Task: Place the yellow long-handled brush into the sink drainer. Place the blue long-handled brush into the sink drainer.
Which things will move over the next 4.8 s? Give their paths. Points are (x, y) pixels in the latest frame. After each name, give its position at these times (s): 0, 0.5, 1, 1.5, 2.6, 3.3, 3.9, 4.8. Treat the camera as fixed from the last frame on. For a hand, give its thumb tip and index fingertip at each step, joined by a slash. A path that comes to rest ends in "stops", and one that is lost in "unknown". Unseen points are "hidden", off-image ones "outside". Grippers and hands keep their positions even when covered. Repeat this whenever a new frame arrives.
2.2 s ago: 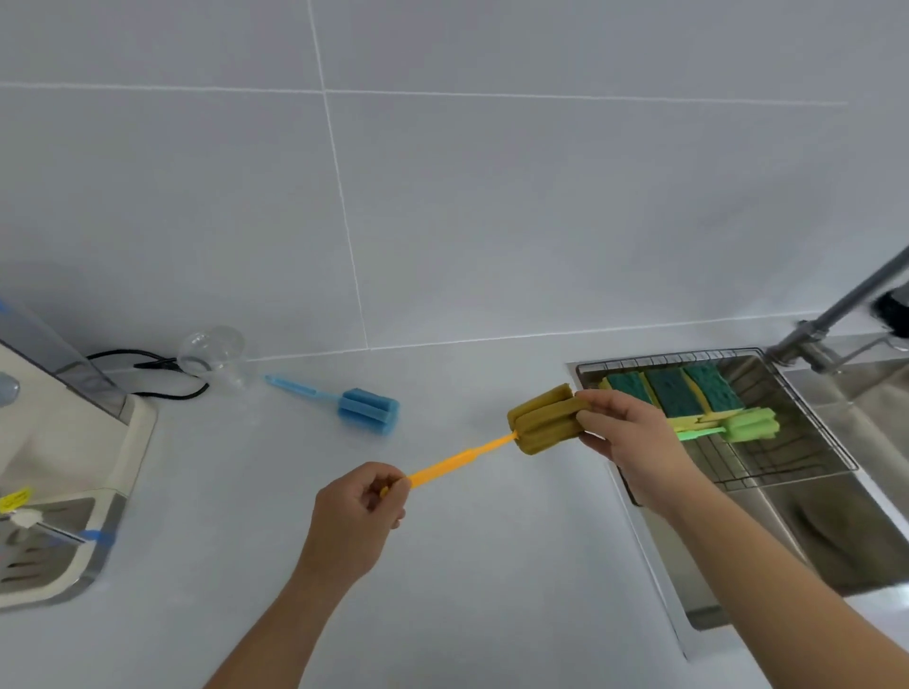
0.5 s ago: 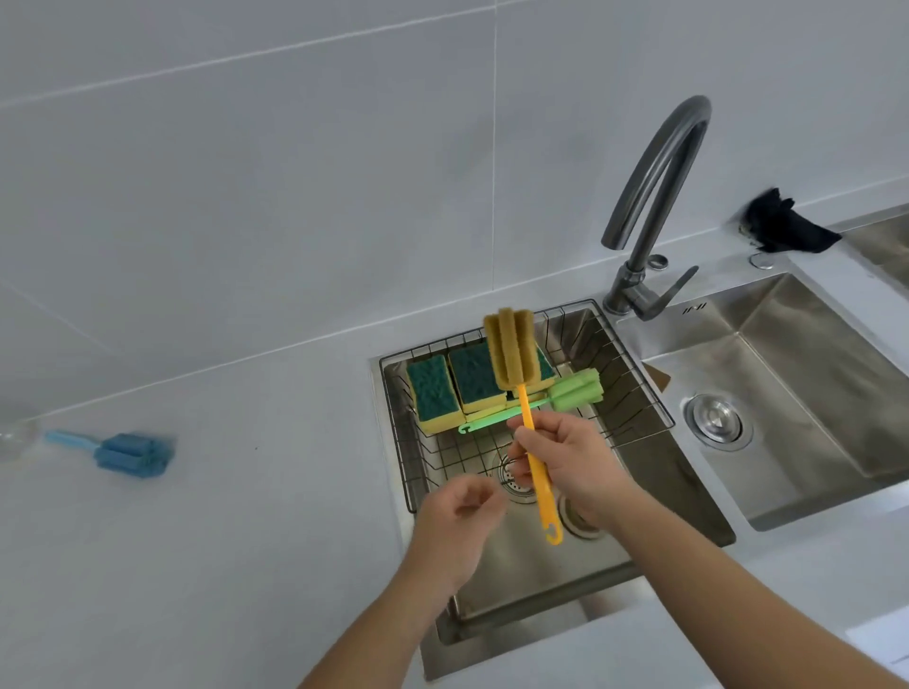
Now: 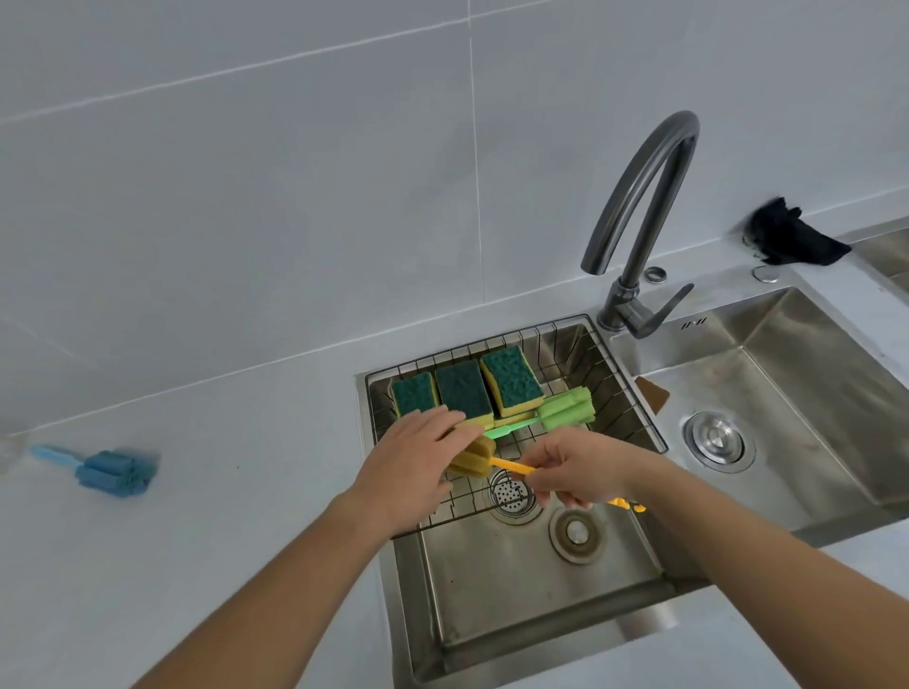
yellow long-handled sponge brush: (508, 466) (520, 455) (517, 450) stops
left hand: (456, 479)/(482, 422) (484, 473)/(481, 444) (486, 464)/(482, 446) (481, 459)/(478, 438) (399, 478)/(403, 459) (166, 579)/(175, 557) (0, 633)/(15, 609) (94, 476)/(100, 483)
right hand: (531, 481)/(526, 494) (584, 438)/(571, 427) (579, 429)/(561, 425) (574, 422)/(560, 392) (593, 451)/(594, 447) (407, 530)/(417, 528) (213, 532)/(238, 514) (117, 469)/(142, 459)

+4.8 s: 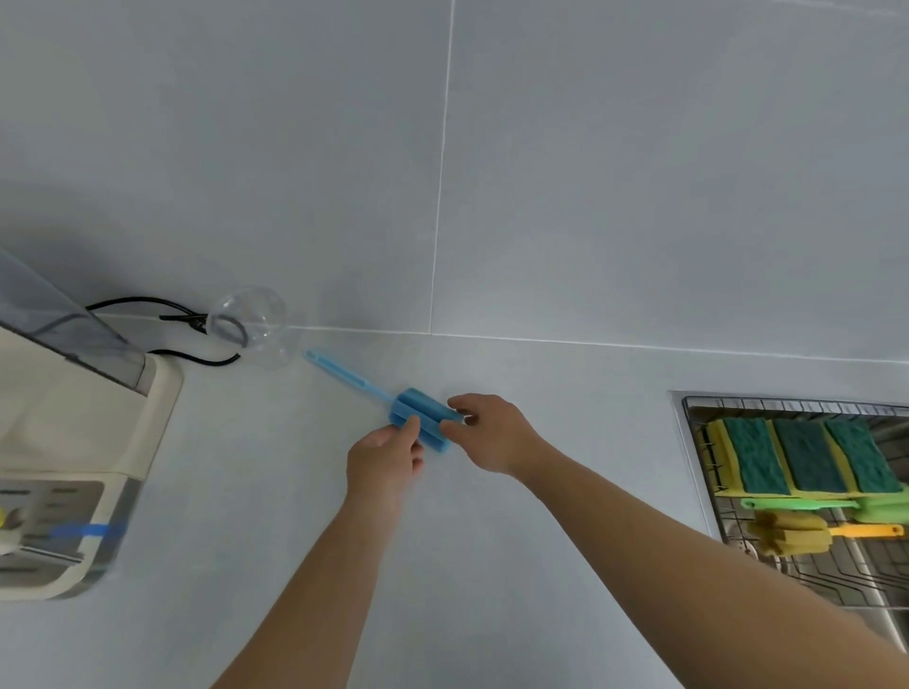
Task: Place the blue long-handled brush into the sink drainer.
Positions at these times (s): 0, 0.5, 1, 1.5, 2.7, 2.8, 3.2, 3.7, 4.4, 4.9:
blue long-handled sponge brush: (389, 399) (400, 403) (480, 457) (654, 559) outside outside outside outside outside (865, 553)
left hand: (416, 419)/(420, 429) (419, 429)/(420, 426) (501, 523)/(491, 501) (705, 687)/(680, 652) outside outside outside outside outside (821, 555)/(813, 540)
right hand: (445, 420)/(446, 411) (449, 445)/(453, 432) (521, 563)/(522, 498) outside/(699, 651) outside outside outside outside outside outside

